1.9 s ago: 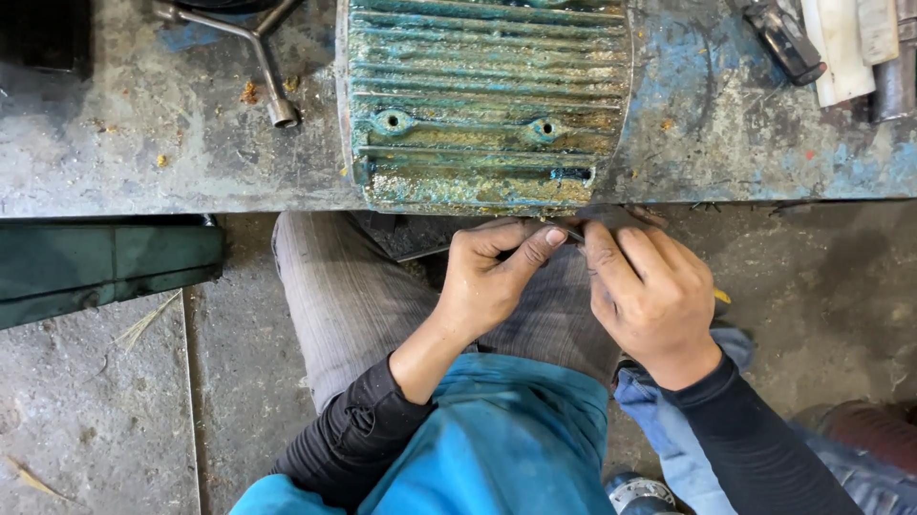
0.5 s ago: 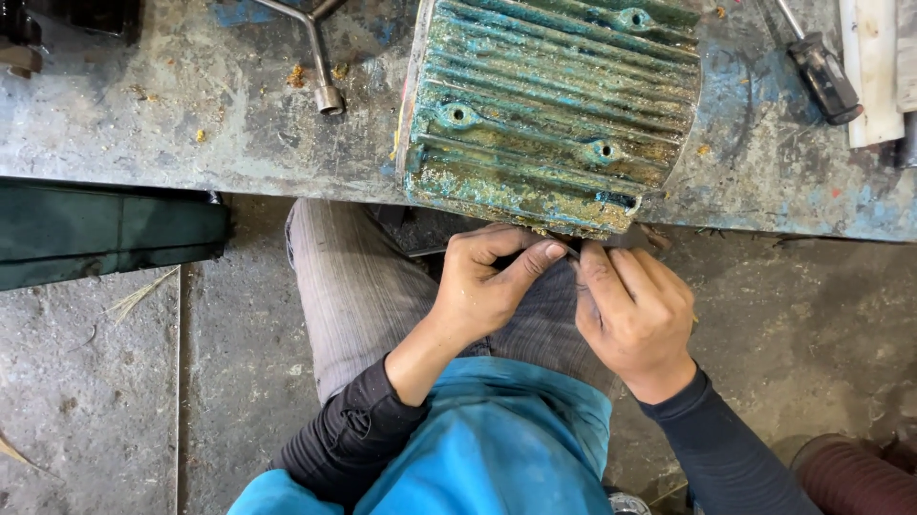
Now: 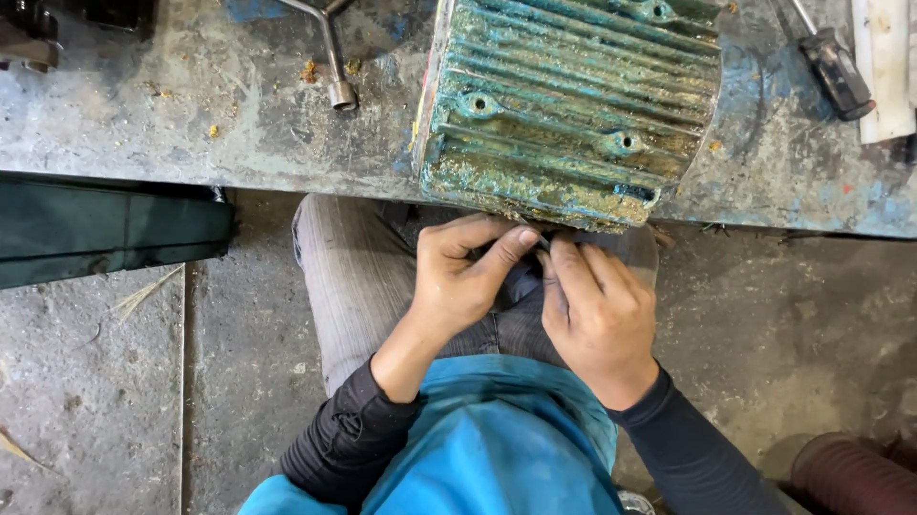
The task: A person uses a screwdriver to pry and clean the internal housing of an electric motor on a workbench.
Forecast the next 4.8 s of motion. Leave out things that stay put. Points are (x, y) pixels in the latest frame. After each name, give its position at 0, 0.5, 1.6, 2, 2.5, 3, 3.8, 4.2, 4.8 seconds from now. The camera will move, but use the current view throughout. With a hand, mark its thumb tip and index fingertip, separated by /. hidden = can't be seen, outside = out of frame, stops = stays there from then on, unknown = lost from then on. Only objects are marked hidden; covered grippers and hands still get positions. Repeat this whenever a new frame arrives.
yellow-handled flat screwdriver: (580, 279) (572, 274) (513, 288) (528, 312) (515, 324) (525, 325) (523, 335) stops
left hand: (533, 233)/(531, 242) (525, 225)/(523, 242) (451, 249)/(448, 236) (408, 251)/(421, 279) (465, 295)/(472, 294) (400, 251)/(418, 269) (474, 310)/(471, 315) (414, 251)/(411, 273) (494, 312)/(496, 303)
right hand: (553, 254)/(553, 242) (541, 250)/(539, 235) (465, 278)/(458, 275) (501, 306)/(497, 302) (485, 329)/(487, 324) (505, 325)/(495, 327) (515, 333)/(502, 331) (522, 340)/(523, 347) (517, 331)/(518, 340)

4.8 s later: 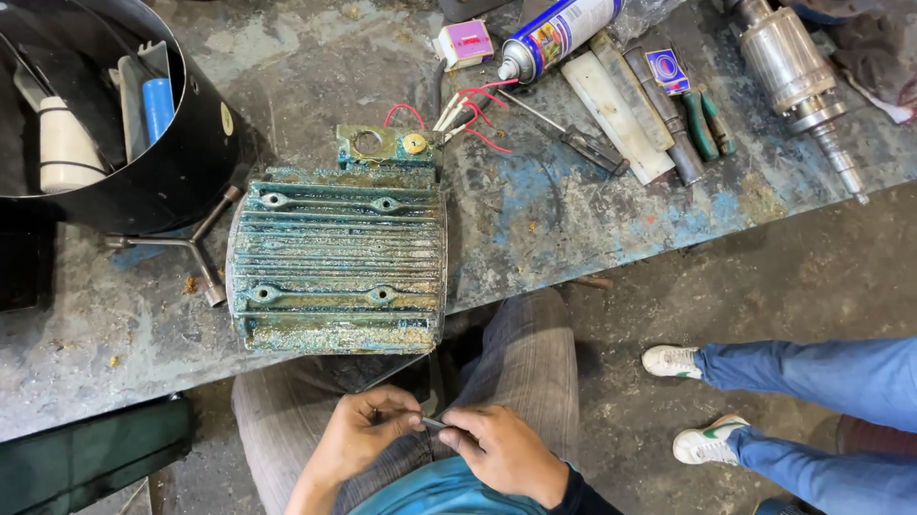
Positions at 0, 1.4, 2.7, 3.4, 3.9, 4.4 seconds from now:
yellow-handled flat screwdriver: (467, 436) (493, 433) (590, 225) (538, 188) (534, 175) (534, 175)
stepped metal tube: (668, 120) (668, 120) (668, 120) (668, 120) (653, 94) (729, 128)
left hand: (420, 421)/(420, 412) (387, 410)/(398, 408) (317, 462)/(314, 438) (562, 319)/(577, 311) (503, 200)/(503, 187) (496, 219)/(493, 199)
right hand: (442, 432)/(450, 440) (467, 439)/(476, 448) (594, 245)/(593, 185) (570, 185)/(553, 153) (677, 154)/(687, 94) (776, 163)/(736, 145)

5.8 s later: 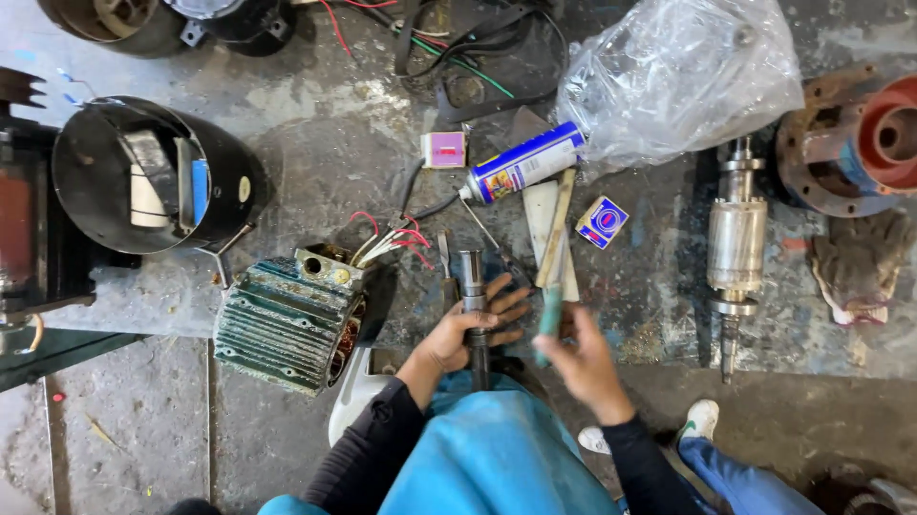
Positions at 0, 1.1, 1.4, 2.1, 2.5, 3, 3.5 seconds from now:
stepped metal tube: (474, 315) (422, 335) (454, 314) (435, 339) (440, 344) (426, 328) (459, 319)
green-handled pliers: (550, 312) (451, 349) (487, 338) (440, 408) (441, 399) (425, 377) (472, 365)
Y-shaped socket wrench: (218, 255) (218, 255) (218, 255) (218, 255) (235, 237) (163, 299) (467, 350)
left hand: (496, 322)/(511, 277) (452, 336)/(456, 306) (460, 303)/(476, 294) (466, 374)/(464, 357) (444, 380)/(457, 352) (420, 361)/(449, 333) (457, 338)/(484, 310)
right hand: (531, 340)/(546, 311) (453, 222)/(462, 194) (475, 316)/(489, 295) (323, 267)/(311, 264) (248, 245)/(220, 264) (158, 319)/(156, 314) (452, 343)/(466, 346)

